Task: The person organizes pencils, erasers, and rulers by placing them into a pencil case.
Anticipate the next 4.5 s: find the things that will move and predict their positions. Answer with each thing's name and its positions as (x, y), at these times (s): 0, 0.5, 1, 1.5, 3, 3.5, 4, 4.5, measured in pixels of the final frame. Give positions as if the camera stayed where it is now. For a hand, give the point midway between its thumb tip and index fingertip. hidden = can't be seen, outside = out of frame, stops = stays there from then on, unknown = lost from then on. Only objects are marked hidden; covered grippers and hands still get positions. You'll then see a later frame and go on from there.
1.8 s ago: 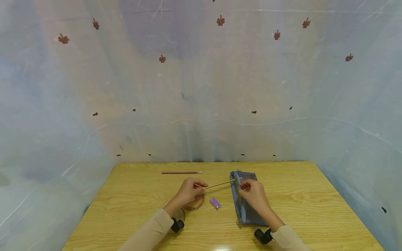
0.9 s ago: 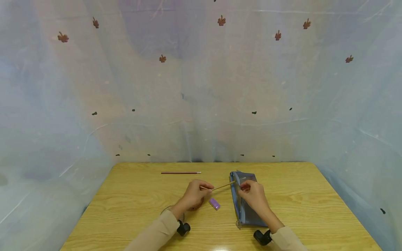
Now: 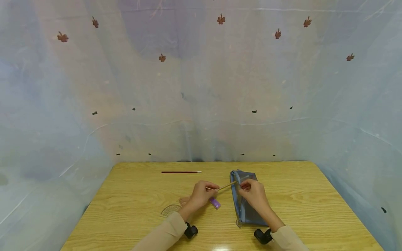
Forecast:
yellow pencil: (227, 185) (230, 187) (231, 187) (231, 187) (235, 191) (235, 194) (236, 195) (238, 197)
left hand: (216, 190) (220, 192) (221, 192) (222, 192) (228, 197) (230, 200) (231, 201) (233, 204)

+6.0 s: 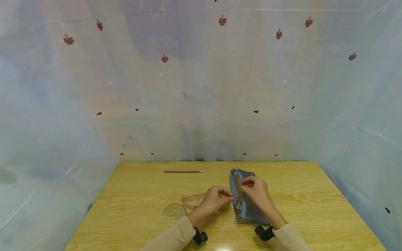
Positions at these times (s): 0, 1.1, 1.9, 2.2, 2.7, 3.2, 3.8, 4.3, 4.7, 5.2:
left hand: (231, 199) (219, 192) (206, 185) (202, 182) (196, 179) (191, 179) (184, 177) (179, 175) (176, 174) (172, 173)

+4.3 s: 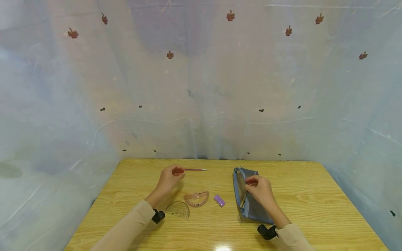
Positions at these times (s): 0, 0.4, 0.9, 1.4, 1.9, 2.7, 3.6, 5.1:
left hand: (182, 173) (179, 172) (175, 171) (171, 170) (170, 169) stops

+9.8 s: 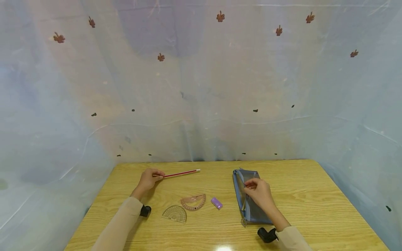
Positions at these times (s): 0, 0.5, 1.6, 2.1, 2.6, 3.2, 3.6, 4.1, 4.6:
red pencil: (178, 174) (179, 174) (184, 177) (187, 178) (191, 180) (194, 180) (197, 180) (200, 182) (204, 183)
left hand: (160, 177) (161, 177) (166, 179) (170, 180) (173, 180) (176, 181) (178, 181) (181, 183) (185, 184)

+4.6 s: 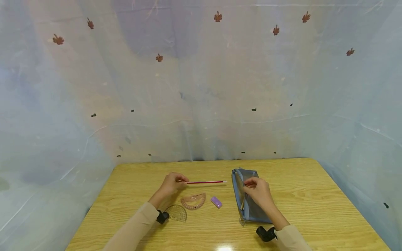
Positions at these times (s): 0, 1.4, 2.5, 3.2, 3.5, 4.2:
red pencil: (203, 183) (213, 181) (220, 181) (222, 180) stops
left hand: (185, 183) (195, 183) (202, 184) (206, 184) (207, 184) (209, 183)

